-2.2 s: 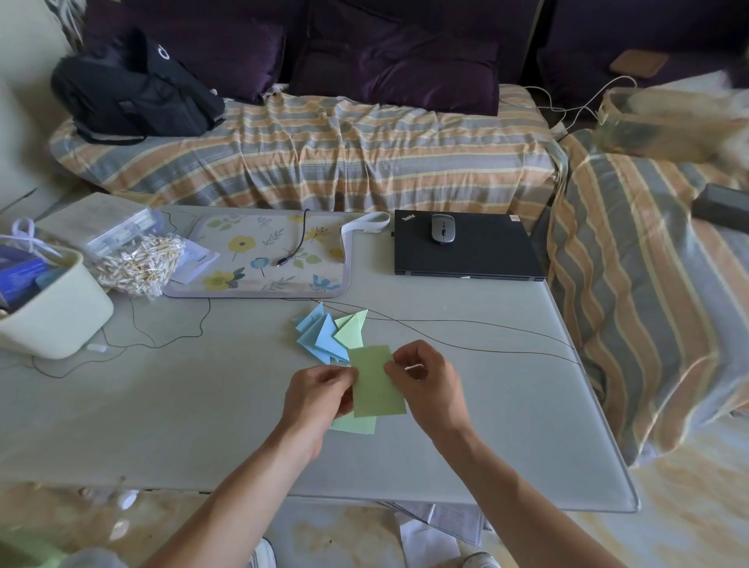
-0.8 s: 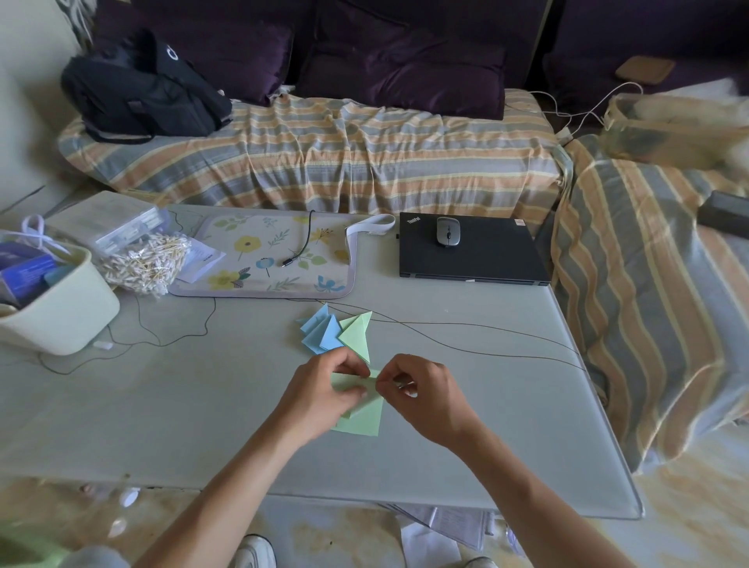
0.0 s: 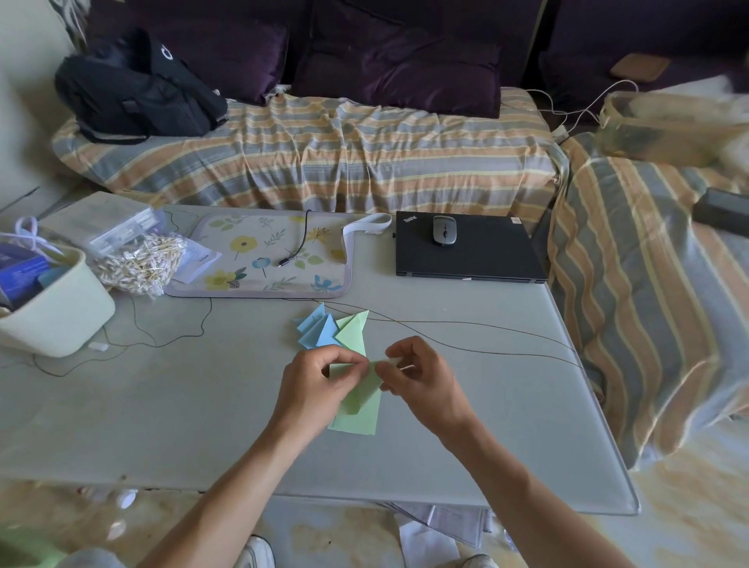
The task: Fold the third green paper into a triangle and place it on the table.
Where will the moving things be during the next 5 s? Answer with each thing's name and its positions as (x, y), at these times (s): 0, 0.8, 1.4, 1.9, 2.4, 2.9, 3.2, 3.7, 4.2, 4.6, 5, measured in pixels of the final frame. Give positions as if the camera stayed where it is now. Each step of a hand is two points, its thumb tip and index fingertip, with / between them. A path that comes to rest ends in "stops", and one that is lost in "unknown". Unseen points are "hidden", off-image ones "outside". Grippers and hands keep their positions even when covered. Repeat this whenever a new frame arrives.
green origami paper: (362, 390) (377, 407) (370, 407) (370, 407) (380, 388) (382, 392) (374, 404) (370, 405) (372, 402) (380, 390) (383, 398)
left hand: (366, 363)/(368, 363) (371, 362)/(375, 352) (370, 354)/(372, 353) (367, 349)/(367, 361) (369, 365)/(377, 358) (368, 364)/(376, 358) (370, 356)/(371, 354) (367, 350)/(365, 358) (365, 348)/(367, 354) (374, 365)/(374, 362) (381, 376)/(382, 373)
right hand: (380, 366)/(389, 363) (369, 369)/(373, 388) (362, 384)/(372, 396) (356, 385)/(369, 395) (374, 358)/(392, 382) (375, 359)/(383, 382) (363, 369)/(374, 390) (360, 375)/(366, 392) (362, 373)/(374, 391) (377, 357)/(383, 378) (394, 348)/(391, 353)

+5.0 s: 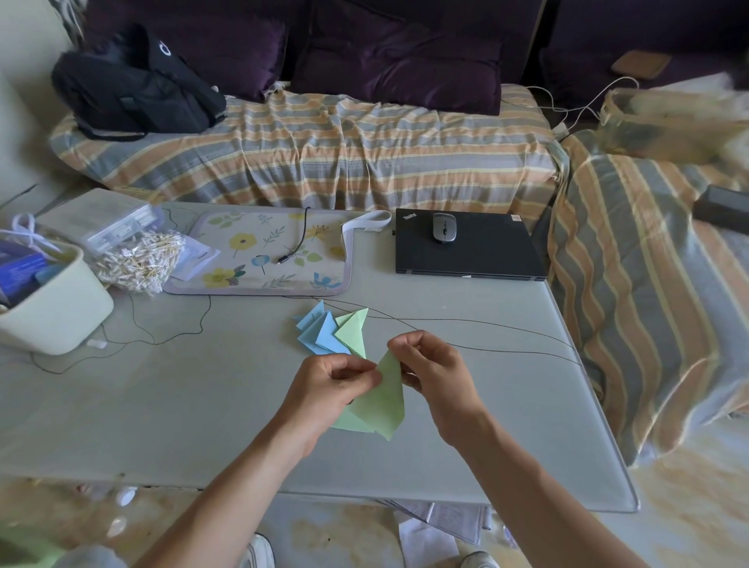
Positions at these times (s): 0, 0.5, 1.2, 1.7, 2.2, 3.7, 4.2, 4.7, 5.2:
green origami paper: (383, 396) (379, 388) (365, 373) (384, 379) (397, 383) (368, 374) (370, 372) (373, 379) (373, 388)
left hand: (380, 373)/(381, 370) (368, 371)/(371, 374) (355, 354)/(354, 354) (363, 384)/(364, 386) (368, 391)/(366, 392) (347, 355)/(348, 355) (340, 347)/(355, 355) (359, 359)/(361, 358) (362, 360)/(364, 361)
right hand: (394, 346)/(391, 350) (386, 353)/(384, 363) (381, 361)/(379, 374) (394, 360)/(389, 367) (391, 356)/(400, 350) (383, 372)/(374, 362) (390, 369)/(375, 365) (397, 363)/(382, 356) (383, 368)/(376, 379)

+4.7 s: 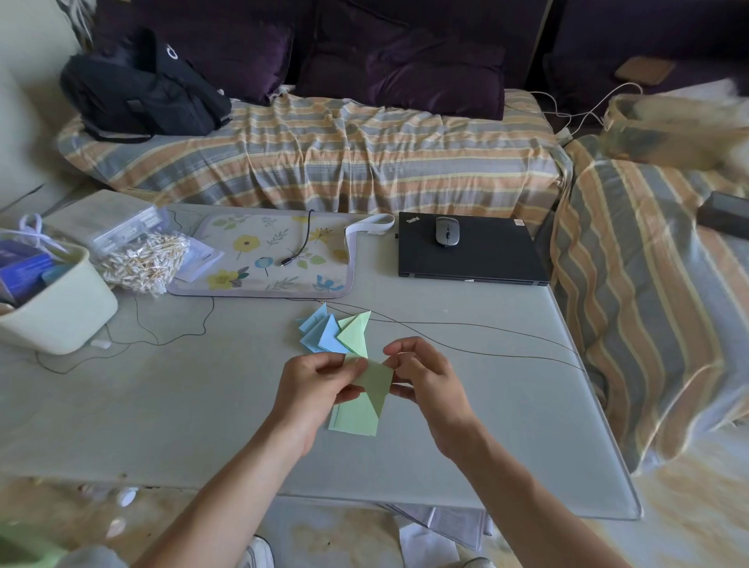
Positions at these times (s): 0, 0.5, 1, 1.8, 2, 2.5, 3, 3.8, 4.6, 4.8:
green origami paper: (376, 382) (375, 391) (373, 395) (378, 392) (378, 393) (378, 394) (377, 397) (380, 369) (381, 375) (373, 381)
left hand: (362, 362)/(363, 362) (365, 363)/(366, 364) (360, 359)/(363, 364) (366, 370)/(357, 372) (368, 370)/(368, 368) (375, 369)/(373, 369) (377, 375)/(378, 381) (370, 383)/(368, 376) (363, 380)/(377, 374) (379, 375)/(363, 372)
right hand: (400, 366)/(384, 359) (385, 371)/(379, 382) (378, 374)/(376, 387) (384, 371)/(382, 380) (384, 370)/(382, 378) (381, 368)/(379, 372) (384, 369)/(379, 376) (393, 365)/(390, 366) (393, 364)/(383, 372) (383, 372)/(373, 383)

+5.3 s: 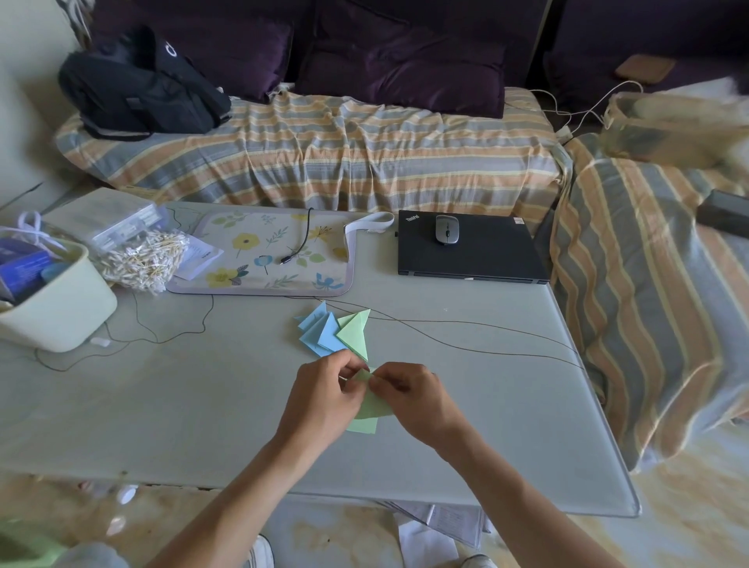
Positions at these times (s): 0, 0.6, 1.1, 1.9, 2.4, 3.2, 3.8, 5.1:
green origami paper: (370, 399) (375, 403) (377, 402) (377, 402) (370, 394) (363, 383) (379, 388) (370, 368)
left hand: (357, 378)/(367, 375) (359, 376)/(369, 384) (353, 381)/(368, 385) (351, 387)/(368, 376) (350, 375)/(360, 368) (347, 355)/(349, 359) (360, 371)/(368, 374) (352, 364)/(354, 370)
right hand: (375, 382)/(376, 396) (383, 376)/(384, 378) (373, 380)/(370, 376) (379, 385)/(380, 377) (369, 378)/(375, 383) (375, 380)/(374, 384) (378, 368)/(380, 382) (384, 370)/(381, 379)

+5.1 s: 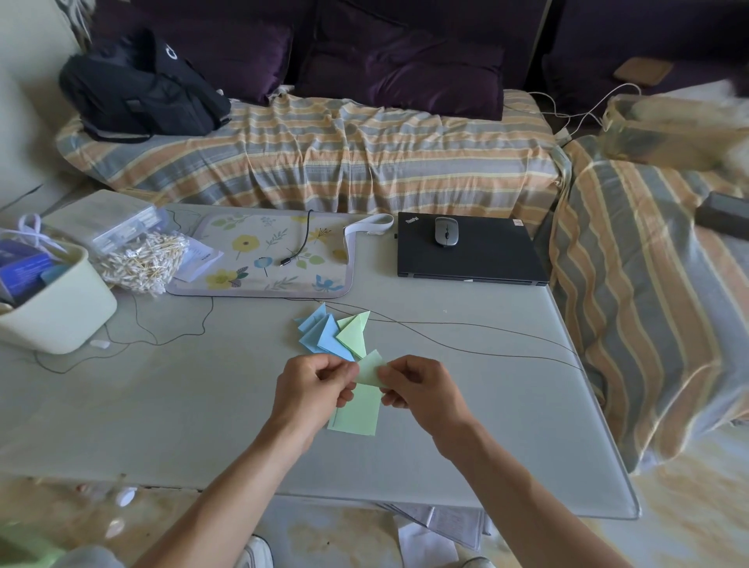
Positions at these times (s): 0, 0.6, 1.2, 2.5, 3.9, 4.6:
green origami paper: (370, 370) (373, 374) (372, 389) (369, 387) (363, 364) (364, 366)
left hand: (352, 366)/(354, 372) (349, 357)/(356, 363) (363, 374)/(362, 382) (367, 362)/(356, 378) (342, 353)/(348, 356) (382, 370)/(365, 336)

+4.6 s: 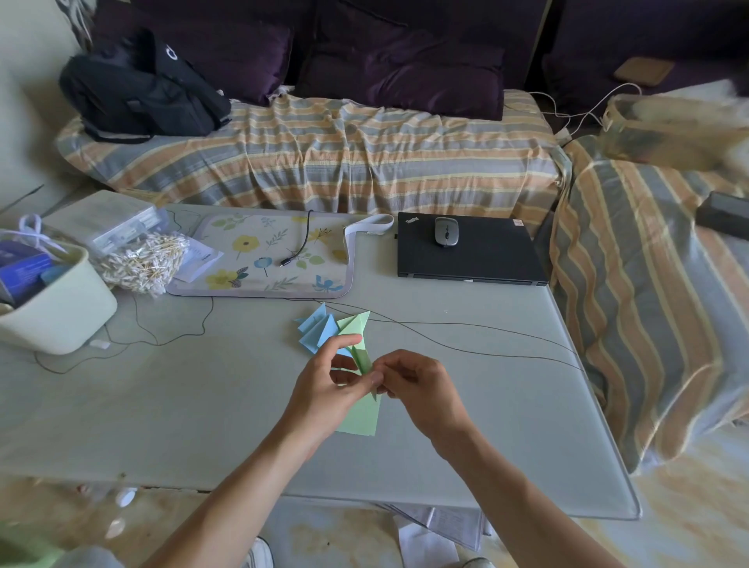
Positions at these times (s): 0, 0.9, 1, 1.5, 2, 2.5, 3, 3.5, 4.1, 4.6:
green origami paper: (364, 367) (364, 376) (368, 379) (369, 375) (368, 375) (370, 386) (369, 398) stops
left hand: (381, 371)/(365, 336) (362, 387)/(366, 377) (365, 388)/(368, 383) (364, 379)/(354, 392) (361, 378)/(351, 396) (354, 357)/(373, 379) (371, 379)/(371, 384) (367, 382)/(365, 390) (366, 389)/(368, 394) (368, 380)/(364, 389)
right hand: (382, 376)/(372, 379) (375, 384)/(372, 379) (376, 385)/(379, 387) (379, 378)/(383, 393) (377, 378)/(386, 393) (376, 384)/(379, 393) (385, 374)/(375, 377) (385, 377)/(384, 384) (392, 385)/(387, 392) (383, 382)/(383, 391)

